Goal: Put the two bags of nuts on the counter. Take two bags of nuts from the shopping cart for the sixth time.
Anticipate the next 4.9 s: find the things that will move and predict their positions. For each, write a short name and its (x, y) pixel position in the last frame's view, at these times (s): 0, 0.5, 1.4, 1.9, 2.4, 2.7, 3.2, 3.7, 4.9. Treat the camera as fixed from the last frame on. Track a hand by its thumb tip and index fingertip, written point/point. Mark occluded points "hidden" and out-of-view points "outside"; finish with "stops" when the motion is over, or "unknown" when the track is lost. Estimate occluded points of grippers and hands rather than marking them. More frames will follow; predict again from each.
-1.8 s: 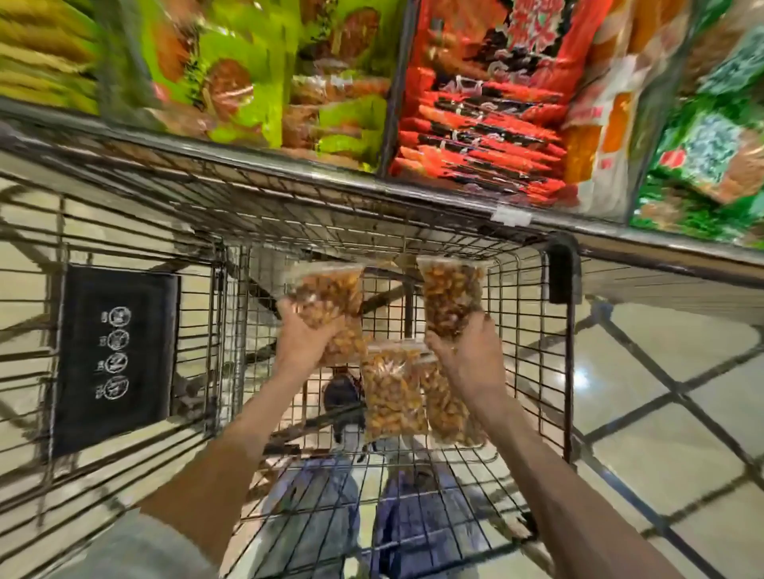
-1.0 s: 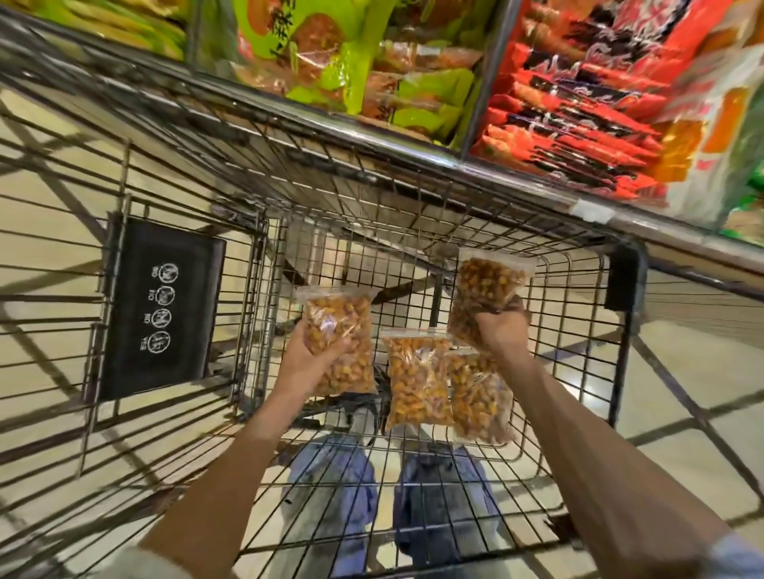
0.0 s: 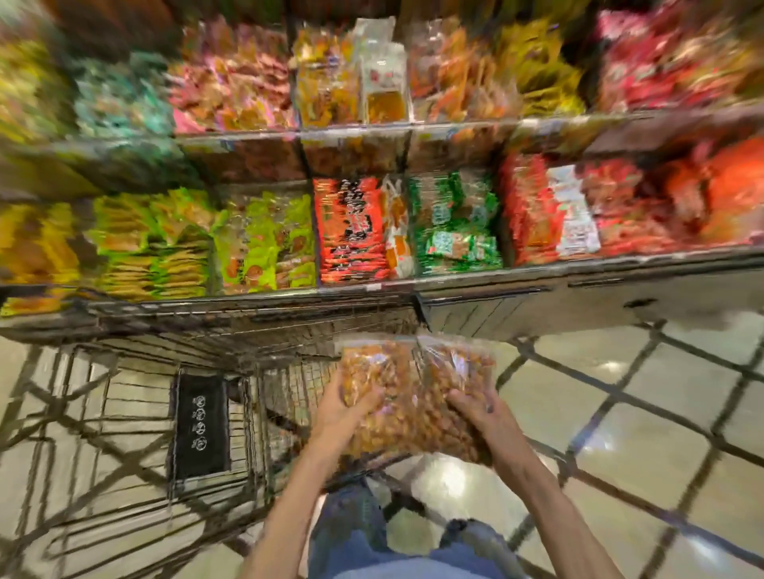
clear bag of almonds: (378, 396) (656, 463) outside outside outside outside outside hidden hidden
clear bag of almonds: (455, 398) outside outside outside outside outside outside outside hidden
left hand: (390, 384)/(357, 361) (705, 480)/(674, 439) outside outside outside outside outside unknown
right hand: (445, 393)/(455, 370) outside outside outside outside outside unknown

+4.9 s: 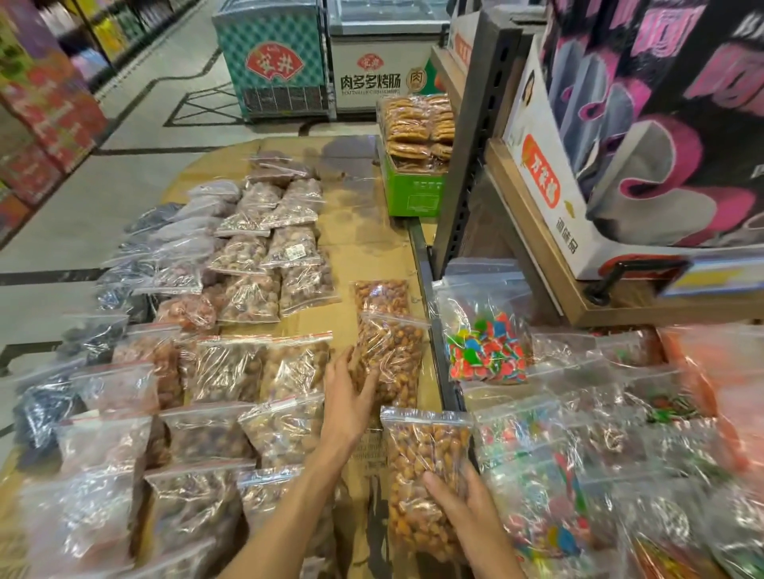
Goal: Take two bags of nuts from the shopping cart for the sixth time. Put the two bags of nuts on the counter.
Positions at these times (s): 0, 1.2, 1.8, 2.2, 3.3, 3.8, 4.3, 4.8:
clear bag of almonds: (390, 358) (396, 343) (396, 343) (396, 343) hidden hidden hidden hidden
clear bag of almonds: (426, 480) (402, 453) (411, 462) (411, 462) hidden hidden hidden hidden
left hand: (379, 367)/(354, 343) (372, 534)/(368, 477) outside outside unknown
right hand: (419, 467)/(436, 440) (404, 553)/(443, 465) outside outside unknown

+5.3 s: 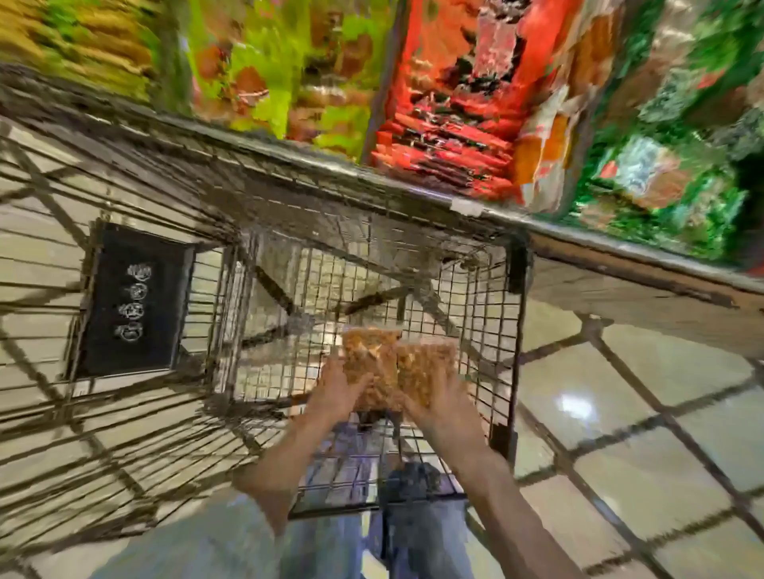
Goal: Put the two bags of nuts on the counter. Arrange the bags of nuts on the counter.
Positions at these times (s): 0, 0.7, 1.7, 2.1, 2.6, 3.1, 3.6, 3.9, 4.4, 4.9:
clear bag of almonds: (370, 365) (309, 364) (318, 370) (457, 484) outside outside outside outside outside outside
clear bag of almonds: (425, 375) (426, 376) (431, 394) outside outside outside outside outside outside outside
left hand: (380, 371)/(346, 354) (326, 364)/(298, 348) (311, 369)/(294, 340) outside/(439, 388) outside outside unknown
right hand: (397, 393)/(427, 353) (407, 389)/(452, 360) (415, 385)/(439, 371) outside/(636, 557) outside unknown

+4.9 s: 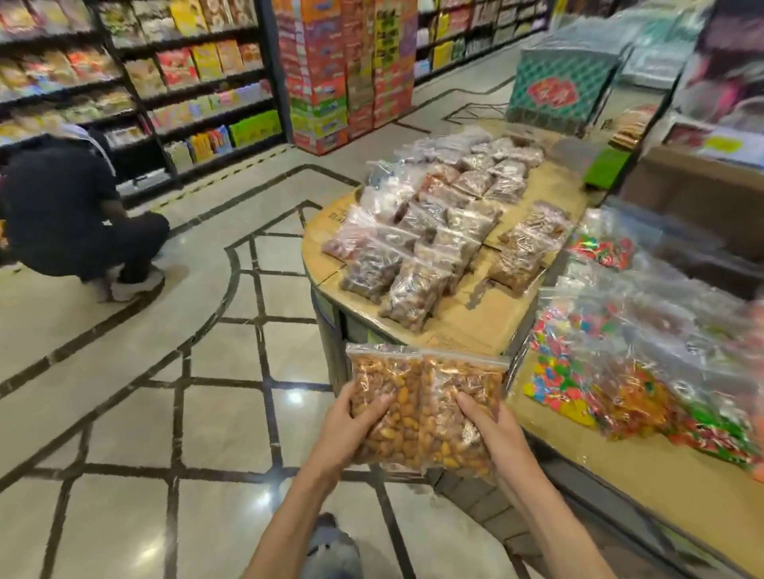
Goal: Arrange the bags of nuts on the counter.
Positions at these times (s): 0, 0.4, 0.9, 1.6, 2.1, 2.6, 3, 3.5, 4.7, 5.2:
clear bag of almonds: (387, 406) (413, 332) (483, 290) (511, 269) stops
clear bag of almonds: (461, 413) (475, 372) (513, 354) (498, 335) (488, 319) (484, 304) (501, 307) stops
left hand: (390, 398)/(379, 381) (417, 314)/(413, 308) (489, 281)/(486, 276) (501, 253)/(491, 247) (487, 247)/(485, 240) (448, 236)/(451, 223) (428, 205)/(428, 191) (435, 208)/(429, 188) (428, 197)/(424, 197) (434, 197)/(431, 200)
right hand: (457, 392)/(458, 381) (467, 324)/(484, 337) (520, 306)/(532, 331) (504, 282)/(525, 299) (493, 287)/(520, 292) (480, 258)/(517, 257) (454, 213)/(487, 209) (449, 214)/(486, 202) (461, 222)/(483, 216) (462, 218)/(484, 207)

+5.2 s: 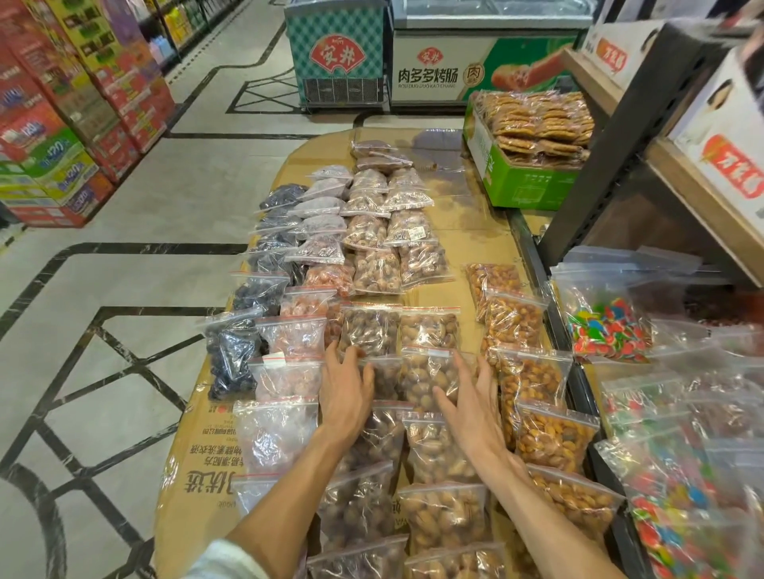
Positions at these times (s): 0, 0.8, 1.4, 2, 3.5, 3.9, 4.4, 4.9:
clear bag of dark round nuts: (380, 432) (380, 432) (371, 436) (368, 426) (369, 411) stops
clear bag of dark round nuts: (357, 504) (357, 504) (357, 504) (357, 504) (366, 485) (368, 488) (367, 474) (367, 474)
clear bag of dark round nuts: (357, 563) (357, 563) (357, 563) (357, 563) (357, 563) (357, 563) outside outside
clear bag of tan pecans: (438, 448) (438, 448) (444, 441) (441, 429) (442, 414) stops
clear bag of tan pecans: (443, 513) (443, 513) (443, 513) (443, 513) (450, 488) (450, 489) (447, 474) (447, 474)
clear bag of tan pecans: (455, 565) (455, 565) (455, 565) (455, 565) (455, 565) (455, 565) outside outside
left hand: (368, 364)/(363, 364) (372, 415)/(339, 376) (365, 438)/(343, 419) (356, 421)/(330, 397) (363, 483)/(325, 461) (365, 498)/(325, 456) outside/(309, 535) outside/(333, 550)
right hand: (437, 388)/(455, 350) (433, 433)/(482, 393) (439, 448)/(476, 417) (436, 441)/(474, 409) (452, 490)/(484, 449) (456, 498)/(493, 460) (448, 573)/(477, 543) outside/(467, 556)

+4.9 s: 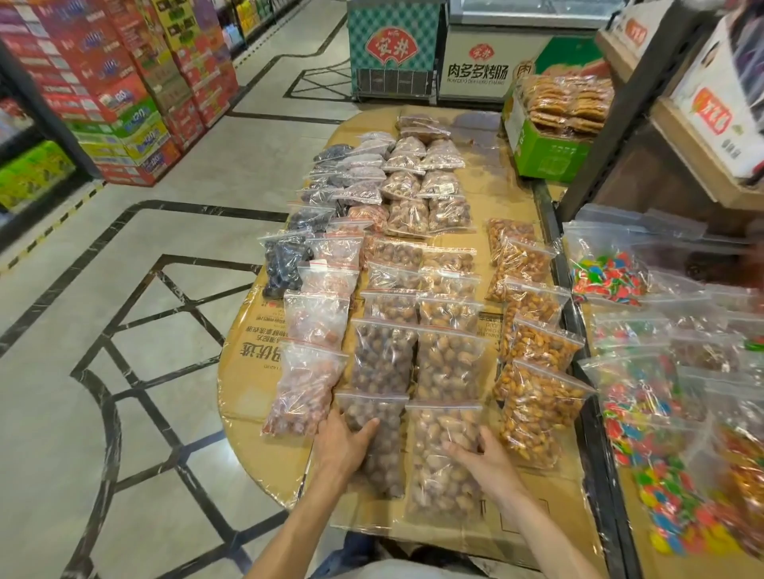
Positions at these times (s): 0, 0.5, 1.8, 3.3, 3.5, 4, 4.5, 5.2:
clear bag of almonds: (523, 260) (523, 260) (523, 260) (527, 254) (535, 251) (542, 246) stops
clear bag of dark round nuts: (375, 442) (380, 404) (370, 401) stops
clear bag of tan pecans: (445, 457) (449, 413) (446, 405) stops
left hand: (381, 417)/(350, 405) (384, 396)/(346, 361) (497, 375)/(480, 335) (521, 274)/(500, 252) (526, 278)/(502, 250) (526, 307)/(506, 297) (529, 307)/(505, 282) (522, 344)/(499, 325)
right hand: (439, 438)/(455, 418) (446, 405)/(472, 376) (532, 380)/(567, 348) (527, 275)/(542, 255) (536, 275)/(558, 255) (536, 316)/(555, 312) (536, 310)/(560, 288) (535, 348)/(552, 339)

